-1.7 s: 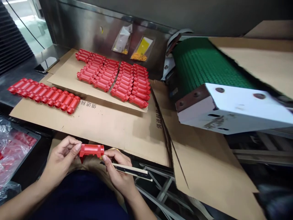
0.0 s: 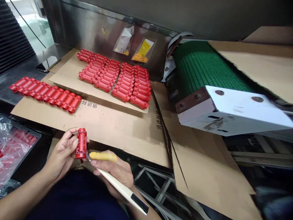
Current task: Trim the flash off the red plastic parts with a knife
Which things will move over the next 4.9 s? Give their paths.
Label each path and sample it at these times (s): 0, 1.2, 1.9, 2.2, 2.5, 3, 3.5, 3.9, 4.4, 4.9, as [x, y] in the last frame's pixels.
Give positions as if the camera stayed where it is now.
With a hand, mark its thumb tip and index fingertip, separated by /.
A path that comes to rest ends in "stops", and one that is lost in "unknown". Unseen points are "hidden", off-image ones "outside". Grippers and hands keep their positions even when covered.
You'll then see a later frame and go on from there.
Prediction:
utility knife with cream handle: [119, 186] hidden [116, 186] [116, 186] [117, 187] [118, 188] [115, 191] [125, 166] [123, 179] [122, 182]
left hand: [81, 139]/[81, 130] [86, 141]/[92, 138] [79, 142]/[72, 136] [79, 142]/[73, 136] [78, 144]/[72, 137] [77, 144]/[73, 137] [79, 142]/[75, 136] [84, 144]/[82, 137] [79, 142]/[75, 135] [78, 143]/[74, 137]

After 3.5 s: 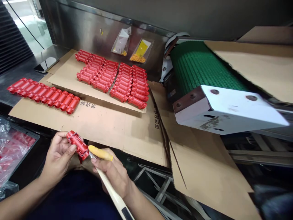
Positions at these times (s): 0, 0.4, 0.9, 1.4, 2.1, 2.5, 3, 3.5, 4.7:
utility knife with cream handle: [112, 191] [123, 166] [121, 179] [120, 182] [120, 162] [114, 187] [113, 187] [123, 164] [126, 168]
left hand: [77, 143]/[73, 137] [82, 145]/[80, 137] [77, 142]/[73, 136] [76, 144]/[72, 137] [80, 142]/[76, 136] [77, 145]/[73, 138] stops
right hand: [96, 167]/[90, 163] [100, 156]/[99, 153] [100, 161]/[97, 157] [97, 164]/[94, 160] [99, 154]/[97, 151] [97, 163]/[91, 156] [95, 164]/[90, 161] [103, 158]/[99, 154] [101, 159]/[98, 156]

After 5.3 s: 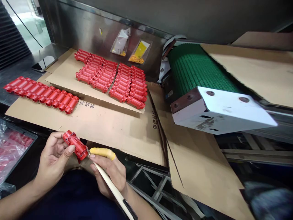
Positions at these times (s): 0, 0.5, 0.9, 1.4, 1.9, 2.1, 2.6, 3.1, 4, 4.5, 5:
utility knife with cream handle: [113, 188] [111, 190] [116, 184] [117, 186] [120, 166] [120, 174] [119, 183] [121, 192] [108, 184] [114, 175] [113, 149]
red plastic tube part: [75, 145] [75, 146] [74, 145] [74, 146] [79, 146] [77, 144] [75, 144] [76, 143] [79, 149] [82, 151] [80, 152]
left hand: [75, 144]/[70, 138] [74, 145]/[70, 138] [73, 144]/[68, 137] [74, 145]/[69, 138] [78, 141]/[76, 135] [75, 142]/[72, 133] [73, 144]/[69, 134] [75, 141]/[71, 133] [80, 149]/[76, 144] [81, 148]/[77, 139] [70, 150]/[86, 140]
right hand: [94, 165]/[89, 156] [94, 166]/[89, 157] [95, 165]/[91, 158] [95, 165]/[92, 159] [101, 150]/[98, 145] [97, 158]/[97, 153] [96, 164]/[93, 160] [88, 187]/[86, 182] [90, 160]/[86, 154] [95, 157]/[92, 151] [91, 147]/[93, 153]

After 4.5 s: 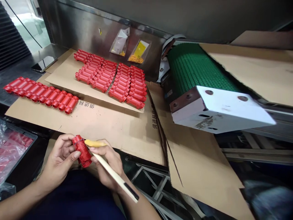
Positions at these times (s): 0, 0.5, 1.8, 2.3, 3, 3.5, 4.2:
utility knife with cream handle: [114, 175] [113, 149] [118, 181] [121, 179] [108, 189] [123, 178] [113, 188]
red plastic tube part: [82, 151] [80, 152] [73, 149] [74, 146] [74, 149] [78, 147] [73, 150]
left hand: [81, 147]/[78, 139] [70, 149]/[86, 140] [79, 150]/[75, 141] [82, 148]/[75, 141] [83, 151]/[76, 144] [83, 149]/[78, 140] [82, 152]/[74, 146]
right hand: [95, 156]/[92, 150] [91, 147]/[93, 152] [94, 161]/[93, 156] [95, 169]/[93, 163] [95, 161]/[89, 154] [101, 160]/[99, 153] [97, 161]/[91, 153]

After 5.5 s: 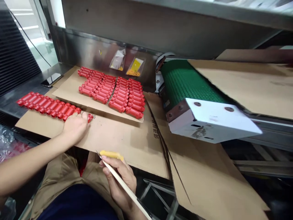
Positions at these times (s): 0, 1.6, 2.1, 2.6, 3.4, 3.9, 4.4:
utility knife with cream handle: [124, 185] [100, 125] [116, 138] [135, 154] [112, 173] [110, 181] [109, 187]
red plastic tube part: [87, 119] [74, 112] stops
red plastic tube part: [83, 74] [83, 74] [83, 75] [71, 88] [82, 162] [79, 162] [77, 165]
pair of red plastic tube parts: [86, 70] [86, 70] [87, 70] [77, 79] [70, 86] stops
left hand: [87, 122]/[83, 116] [48, 77]/[43, 69] [92, 71]/[91, 68] [70, 90]/[73, 86] [77, 167]/[74, 164] [77, 165]/[71, 153] [73, 149]/[71, 159]
right hand: [104, 165]/[101, 157] [84, 128]/[84, 127] unknown

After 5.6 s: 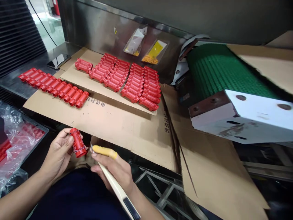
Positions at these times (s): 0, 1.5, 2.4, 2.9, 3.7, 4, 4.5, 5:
utility knife with cream handle: [117, 188] [117, 186] [116, 198] [122, 185] [120, 187] [114, 187] [113, 186] [116, 187]
red plastic tube part: [78, 142] [81, 146] [84, 150] [83, 149] [82, 146] [83, 148] stops
left hand: [78, 135]/[76, 132] [81, 138]/[82, 133] [84, 140]/[89, 139] unknown
right hand: [93, 167]/[90, 154] [92, 169]/[87, 166] [85, 182]/[81, 175] [101, 157]/[100, 153] [99, 162]/[94, 156] [92, 160]/[87, 155] [95, 160]/[89, 156] [95, 162]/[91, 157]

